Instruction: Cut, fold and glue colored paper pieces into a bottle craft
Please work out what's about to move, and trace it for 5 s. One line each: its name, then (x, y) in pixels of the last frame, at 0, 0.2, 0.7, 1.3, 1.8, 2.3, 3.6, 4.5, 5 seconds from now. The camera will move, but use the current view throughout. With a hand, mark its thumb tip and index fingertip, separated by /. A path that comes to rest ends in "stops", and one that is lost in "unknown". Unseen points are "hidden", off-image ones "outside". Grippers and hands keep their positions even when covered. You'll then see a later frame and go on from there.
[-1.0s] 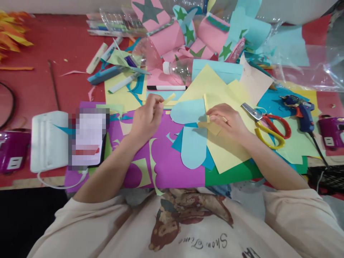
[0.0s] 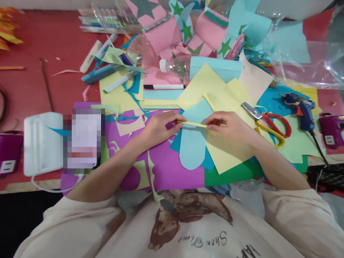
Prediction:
light blue rounded paper piece: (192, 148) (192, 148) (192, 148) (192, 149) (192, 149) (192, 149) (198, 136) (194, 142) (191, 141)
left hand: (183, 123)/(185, 123) (181, 125)/(181, 126) (179, 127)/(180, 129) (178, 128)/(179, 131) (178, 128)/(179, 131) (179, 127)/(178, 132) (188, 123)/(187, 117) (195, 127)/(197, 121) (192, 123)/(194, 119)
right hand: (207, 127)/(204, 127) (207, 128)/(203, 128) (209, 130)/(205, 132) (207, 132)/(206, 135) (207, 131)/(206, 134) (209, 130)/(207, 133) (211, 118)/(211, 115) (198, 124)/(199, 124) (207, 115)/(210, 115)

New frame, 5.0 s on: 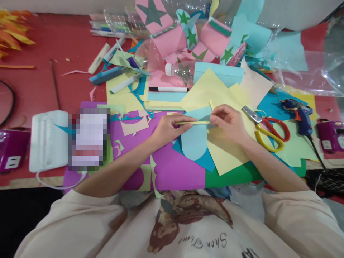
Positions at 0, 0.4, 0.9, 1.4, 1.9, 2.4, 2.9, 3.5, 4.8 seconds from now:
light blue rounded paper piece: (194, 142) (193, 141) (196, 142) (198, 141) (183, 133) (163, 114) (169, 129) stops
narrow yellow paper strip: (193, 123) (193, 123) (195, 124) (196, 122) (185, 114) (159, 93) (153, 105) stops
left hand: (195, 125)/(196, 121) (194, 124)/(194, 121) (198, 125)/(197, 122) (196, 125)/(197, 120) (182, 112)/(183, 112) (163, 97)/(151, 87) (127, 86)/(143, 79) (163, 99)/(162, 86) (175, 111)/(180, 112)
right hand: (209, 117)/(212, 117) (229, 99)/(234, 116) (204, 128)/(200, 121) (205, 124)/(203, 124) (223, 107)/(219, 105) (229, 103)/(225, 97) (232, 99)/(228, 95) (236, 97)/(237, 82) (227, 186)/(216, 183)

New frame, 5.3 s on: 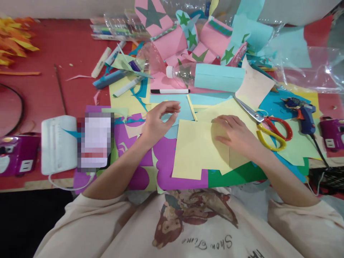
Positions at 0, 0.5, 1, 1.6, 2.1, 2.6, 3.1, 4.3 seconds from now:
left hand: (179, 114)/(180, 105) (184, 127)/(198, 111) (172, 105)/(197, 104) (171, 98)/(196, 106) (169, 97)/(194, 105) (171, 101)/(183, 109) (196, 140)/(203, 131) (188, 127)/(186, 121)
right hand: (218, 135)/(213, 122) (196, 122)/(199, 130) (209, 112)/(203, 112) (208, 116)/(205, 120) (200, 127)/(197, 129) (234, 97)/(229, 101) (212, 116)/(206, 112) (223, 102)/(218, 98)

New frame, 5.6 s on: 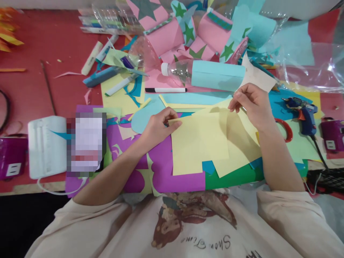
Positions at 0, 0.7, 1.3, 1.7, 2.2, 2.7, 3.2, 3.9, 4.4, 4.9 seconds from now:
notched yellow paper sheet: (200, 143) (201, 144) (204, 145) (201, 149) (199, 142) (199, 135) (201, 142) (202, 141) stops
left hand: (180, 122)/(174, 122) (182, 121)/(178, 122) (156, 99)/(157, 97) (181, 121)/(180, 100) (178, 120)/(182, 122) (202, 161)/(208, 146) (202, 157)/(206, 139) (201, 156)/(202, 138) stops
right hand: (233, 90)/(235, 101) (210, 119)/(205, 120) (217, 120)/(211, 119) (213, 124)/(204, 124) (219, 118)/(209, 112) (222, 117)/(211, 120) (220, 137)/(212, 134) (214, 147)/(211, 135) (214, 147)/(210, 134) (213, 147)/(209, 131)

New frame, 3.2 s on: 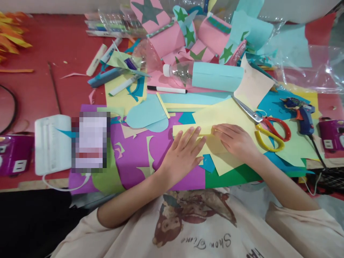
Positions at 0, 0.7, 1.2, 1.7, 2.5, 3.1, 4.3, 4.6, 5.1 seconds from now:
left hand: (202, 156)/(206, 138) (201, 154)/(203, 137) (201, 154)/(202, 137) (201, 155)/(202, 137) (201, 154)/(200, 130) (202, 154)/(200, 131) (202, 151)/(199, 130) (190, 149)/(188, 128) (185, 148)/(186, 129)
right hand: (220, 136)/(212, 133) (214, 146)/(211, 134) (213, 146)/(210, 133) (213, 146)/(209, 131) (211, 142)/(206, 124) (211, 142)/(206, 125) (214, 135)/(209, 121) (223, 135)/(223, 119) (217, 138)/(223, 119)

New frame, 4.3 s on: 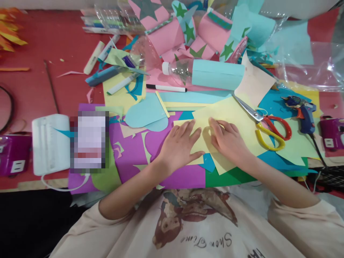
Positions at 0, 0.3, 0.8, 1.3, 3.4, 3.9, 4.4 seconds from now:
notched yellow paper sheet: (202, 138) (201, 138) (200, 138) (200, 144) (195, 77) (196, 74) (197, 73)
scissors with red and yellow handles: (263, 123) (263, 123) (263, 123) (263, 123) (285, 141) (244, 157) (234, 150)
left hand: (202, 150)/(199, 129) (190, 148)/(188, 127) (185, 147)/(185, 128) (205, 136)/(204, 126) (172, 93)/(185, 90) (172, 94)/(183, 90) (172, 95)/(182, 92)
right hand: (214, 134)/(209, 120) (223, 134)/(223, 118) (217, 137)/(223, 118) (225, 134)/(221, 131) (282, 148)/(269, 137) (244, 167)/(236, 164) (237, 153)/(224, 156)

